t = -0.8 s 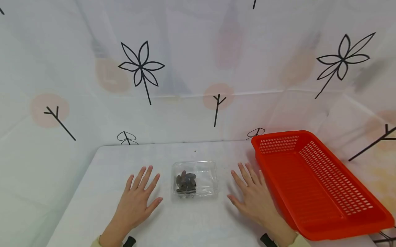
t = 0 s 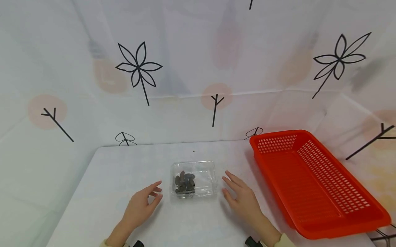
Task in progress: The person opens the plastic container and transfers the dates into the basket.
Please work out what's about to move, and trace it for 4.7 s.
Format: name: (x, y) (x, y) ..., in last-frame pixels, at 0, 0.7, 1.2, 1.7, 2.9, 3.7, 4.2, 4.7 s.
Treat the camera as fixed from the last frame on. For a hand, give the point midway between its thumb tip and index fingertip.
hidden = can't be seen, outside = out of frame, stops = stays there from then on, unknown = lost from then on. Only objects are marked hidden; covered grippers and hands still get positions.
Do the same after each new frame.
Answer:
left hand: (167, 190) (176, 191) (179, 192) (180, 191) (182, 192) (182, 191) (179, 190) (180, 188)
right hand: (229, 185) (201, 187) (190, 191) (189, 191) (188, 188) (188, 187) stops

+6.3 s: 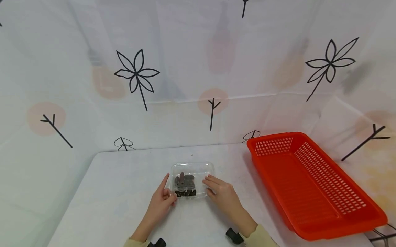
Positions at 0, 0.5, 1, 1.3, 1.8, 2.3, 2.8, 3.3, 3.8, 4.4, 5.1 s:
right hand: (210, 186) (213, 184) (213, 181) (219, 171) (216, 181) (216, 181) (215, 173) (202, 170) (195, 179) (196, 183) (194, 186)

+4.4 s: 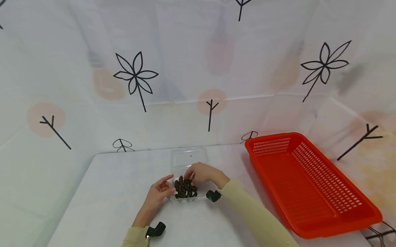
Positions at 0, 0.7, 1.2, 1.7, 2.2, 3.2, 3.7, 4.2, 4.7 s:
dark brown date: (188, 181) (187, 184) (186, 183) (186, 179) (189, 175) (208, 154) (236, 145) (267, 154) (274, 174)
right hand: (195, 183) (193, 187) (193, 184) (192, 180) (195, 176) (213, 155) (242, 146) (273, 154) (286, 164)

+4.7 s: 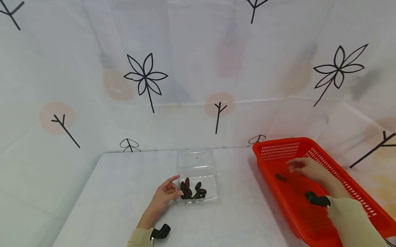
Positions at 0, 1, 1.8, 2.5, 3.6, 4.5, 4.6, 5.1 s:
right hand: (295, 169) (266, 155) (220, 165) (207, 182) (208, 192) (207, 194) (207, 193) (207, 186)

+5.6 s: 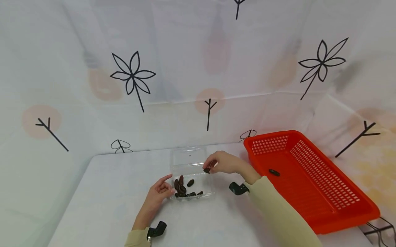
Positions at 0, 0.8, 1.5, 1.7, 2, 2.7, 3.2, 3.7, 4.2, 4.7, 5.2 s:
dark brown date: (207, 170) (255, 155) (262, 165) stops
right hand: (212, 172) (263, 156) (285, 160) (284, 158) (277, 153) (235, 152) (208, 162) (197, 174) (195, 185) (197, 190) (198, 189)

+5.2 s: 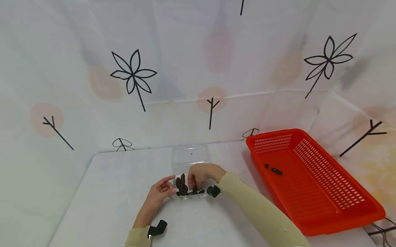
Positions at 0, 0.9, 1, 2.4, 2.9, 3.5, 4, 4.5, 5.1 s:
dark brown date: (195, 188) (195, 180) (196, 179) (257, 163) (285, 165) (291, 189) stops
right hand: (201, 189) (201, 182) (202, 181) (263, 162) (290, 162) (299, 166) (286, 160) (256, 156) (217, 172)

